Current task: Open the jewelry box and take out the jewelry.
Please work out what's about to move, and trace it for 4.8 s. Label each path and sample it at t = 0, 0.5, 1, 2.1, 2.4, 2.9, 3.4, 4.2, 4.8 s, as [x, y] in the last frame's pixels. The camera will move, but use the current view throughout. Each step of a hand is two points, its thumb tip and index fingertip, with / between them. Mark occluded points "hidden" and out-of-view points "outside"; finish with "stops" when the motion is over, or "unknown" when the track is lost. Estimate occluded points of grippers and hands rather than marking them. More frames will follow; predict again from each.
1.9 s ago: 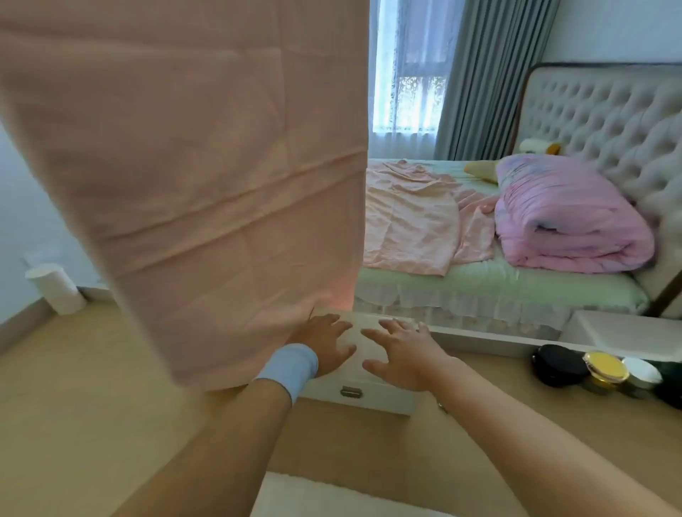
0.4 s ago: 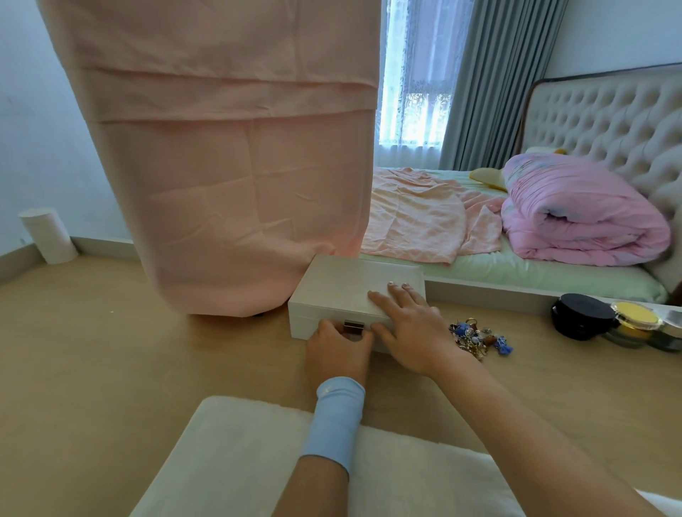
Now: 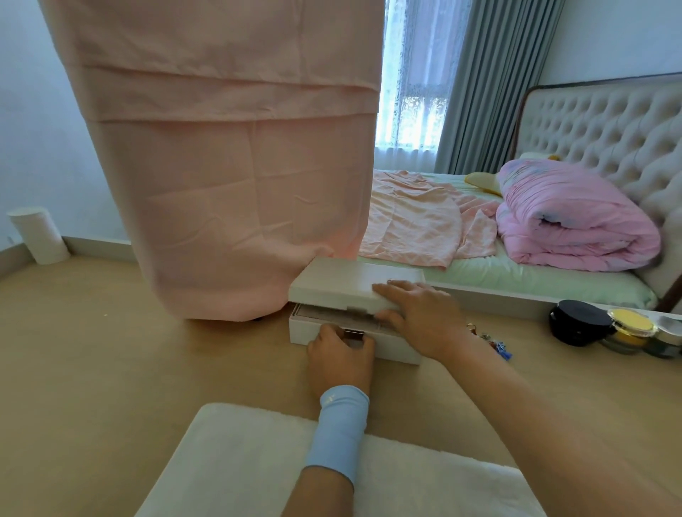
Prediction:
white jewelry box: [356, 318] [366, 303] [366, 285] [378, 306] [371, 315] stops
jewelry box insert tray: hidden [383, 292] [383, 292] [383, 292] [383, 292] [371, 318] [372, 320] [393, 360] [387, 357]
left hand: [366, 333]/[347, 336] [352, 272]/[346, 244] [366, 253]/[363, 211] [364, 297]/[360, 262] [363, 304]/[359, 273] [364, 286]/[370, 280] [360, 282]/[373, 278] [394, 355]/[381, 305] [373, 369]/[349, 314]
right hand: [374, 308]/[373, 281] [431, 248]/[420, 244] [376, 305]/[382, 279] [393, 305]/[403, 276] [400, 311]/[405, 292] [393, 291]/[388, 287] [393, 284]/[392, 290] [408, 305]/[403, 298] [393, 423]/[415, 325]

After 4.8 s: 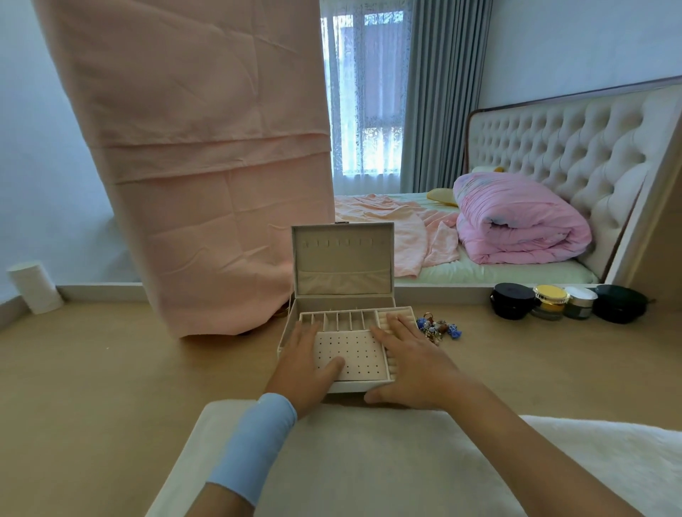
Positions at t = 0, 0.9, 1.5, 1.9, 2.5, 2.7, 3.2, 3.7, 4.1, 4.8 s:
jewelry box insert tray: [354, 349] [346, 424] stops
tangled bunch of necklaces: hidden [313, 329] [313, 329] [307, 326] [307, 321] [306, 296] [319, 267] [437, 296] [475, 380] [472, 388]
left hand: [341, 356]/[319, 317] [334, 448]/[310, 370] [294, 306]/[302, 289] [290, 304]/[292, 290] [289, 303]/[301, 294] [311, 304]/[313, 282] [319, 264]/[322, 272] [438, 293]/[444, 299] [478, 366]/[477, 370] [441, 403]/[434, 368]
right hand: [361, 396]/[372, 318] [348, 433]/[353, 390] [336, 312]/[318, 307] [316, 325]/[308, 323] [315, 320]/[310, 319] [306, 294]/[305, 292] [327, 264]/[328, 261] [447, 288]/[445, 286] [485, 364]/[482, 361] [439, 393]/[431, 374]

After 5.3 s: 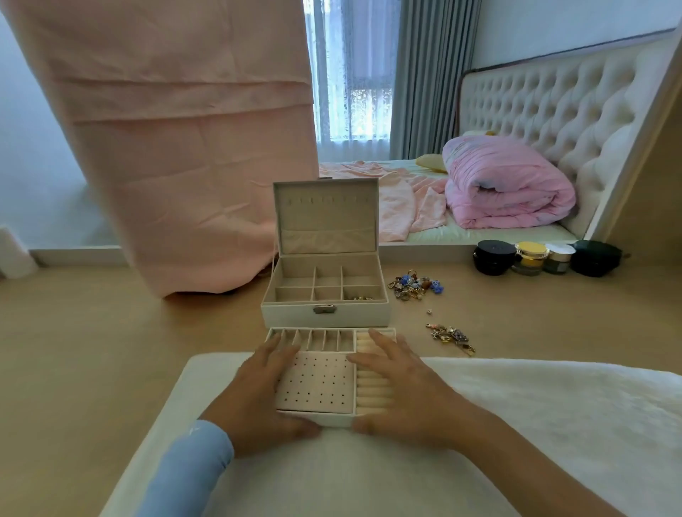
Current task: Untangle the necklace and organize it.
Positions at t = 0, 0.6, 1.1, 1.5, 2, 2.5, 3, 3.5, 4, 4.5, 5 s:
jewelry box insert tray: [329, 375] [328, 289] [321, 276] [322, 276] [316, 268] [310, 267] stops
tangled bunch of necklaces: [450, 337] [450, 337] [450, 337] [450, 337] [450, 337] [450, 337] [450, 337] [450, 337] [450, 337] [450, 337] [439, 326]
pile of blue and gold jewelry: [415, 286] [415, 286] [415, 286] [415, 286] [415, 286] [412, 278] [414, 268] [411, 263] stops
small pearl earring: [428, 311] [428, 311] [428, 311] [428, 311] [428, 311] [428, 311] [428, 311] [417, 305] [408, 298] [421, 275] [417, 280]
left hand: [320, 430]/[300, 335] [318, 318]/[312, 282] [315, 296]/[308, 266] [315, 299]/[309, 270] [312, 287]/[304, 256] [404, 293]/[402, 271] [395, 273]/[399, 271] [398, 286]/[404, 288] [397, 265]/[399, 267] [416, 274]/[418, 270] [432, 312]/[432, 309]
right hand: [350, 424]/[348, 350] [351, 312]/[343, 291] [341, 292]/[332, 275] [335, 290]/[329, 271] [329, 281]/[327, 261] [416, 302]/[435, 267] [414, 277]/[416, 270] [417, 305]/[419, 300] [402, 303]/[408, 295] [419, 275]/[421, 274] [437, 314]/[437, 309]

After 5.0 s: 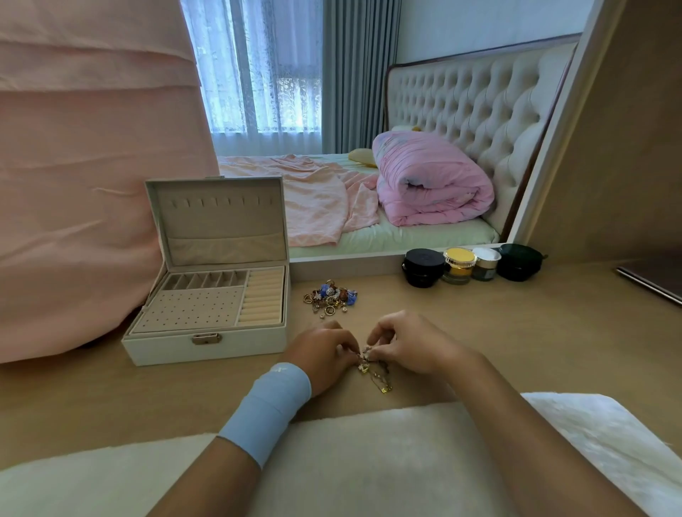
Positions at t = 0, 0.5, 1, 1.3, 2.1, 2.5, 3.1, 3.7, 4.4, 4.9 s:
tangled bunch of necklaces: [371, 366] [361, 364] [373, 370] [373, 362] [389, 359] [375, 362] [373, 359] [359, 357] stops
thin pendant necklace: hidden hidden hidden hidden hidden hidden [397, 307] [397, 300] [381, 332] [387, 330]
left hand: [360, 353]/[361, 347] [355, 394]/[373, 364] [374, 389]/[379, 351] [368, 400]/[382, 366] [385, 365]/[389, 332] [385, 317]/[390, 309] [396, 309]/[401, 299] [376, 315]/[381, 321] [359, 331]/[365, 327] [358, 318]/[362, 322]
right hand: [366, 354]/[366, 346] [377, 374]/[361, 338] [379, 372]/[368, 336] [385, 363]/[378, 329] [394, 333]/[388, 326] [391, 328]/[391, 325] [403, 263]/[400, 272] [414, 244]/[411, 250] [395, 323]/[398, 327] [405, 318]/[409, 321]

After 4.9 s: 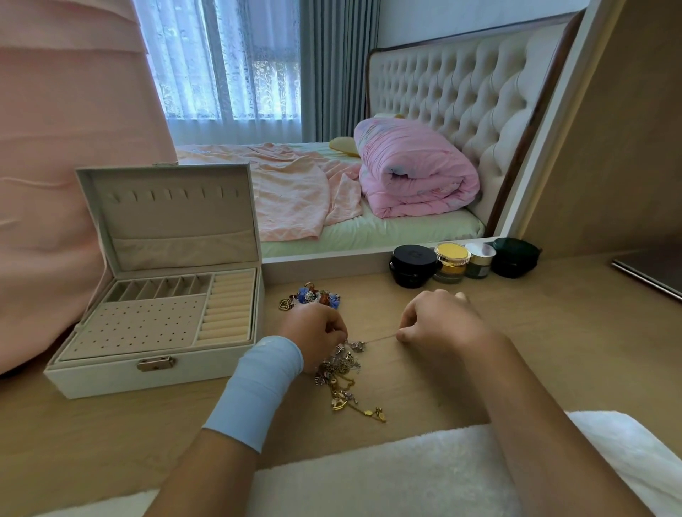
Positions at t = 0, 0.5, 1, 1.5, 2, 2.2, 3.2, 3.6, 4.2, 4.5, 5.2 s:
thin pendant necklace: [375, 340] [358, 346] [359, 338] [367, 331] [366, 330] [372, 330] [362, 331] [387, 324] [404, 333] [368, 353] [368, 293]
left hand: [342, 328]/[346, 331] [354, 325]/[356, 320] [351, 340]/[351, 334] [356, 323]/[357, 326] [351, 314]/[354, 320] [347, 312]/[348, 318] [330, 317]/[330, 323] [326, 313]/[328, 319] [370, 316]/[375, 319] [345, 307]/[350, 315] [353, 306]/[359, 316]
right hand: [396, 326]/[399, 328] [360, 341]/[354, 338] [363, 332]/[352, 323] [366, 317]/[364, 314] [374, 296]/[366, 289] [369, 300]/[358, 294] [368, 318]/[364, 323] [384, 294]/[377, 301] [373, 286]/[374, 299] [385, 281]/[399, 314] [405, 257]/[387, 238]

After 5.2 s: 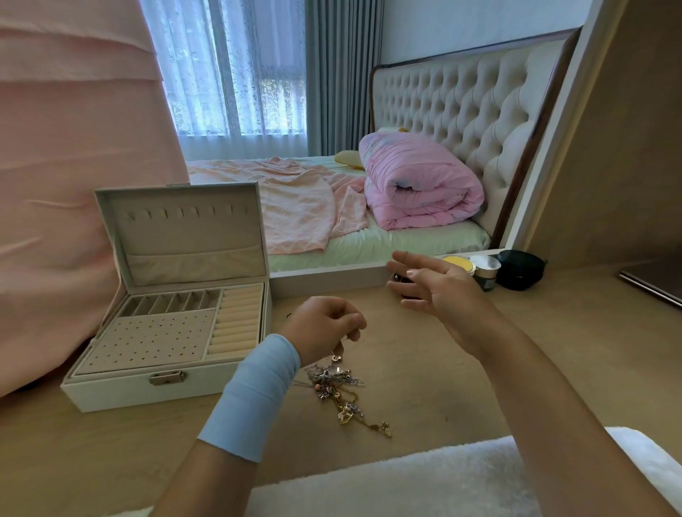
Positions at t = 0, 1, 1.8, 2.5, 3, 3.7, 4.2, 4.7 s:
tangled bunch of necklaces: [336, 387] [336, 387] [336, 387] [336, 387] [336, 387] [348, 396] [335, 384] [331, 384]
thin pendant necklace: [373, 307] [413, 357] [410, 334] [426, 329] [435, 307] [440, 310] stops
left hand: [359, 319]/[365, 329] [333, 300]/[338, 302] [347, 323]/[348, 335] [409, 362]/[383, 323] [412, 328]/[396, 298] [342, 361]/[345, 356] [310, 331]/[324, 319] [319, 322]/[330, 304]
right hand: [409, 271]/[391, 253] [393, 318]/[382, 329] [464, 322]/[458, 323] [452, 347]/[458, 312] [454, 327]/[468, 295] [354, 376]/[345, 371] [333, 345]/[330, 341] [335, 319]/[332, 324]

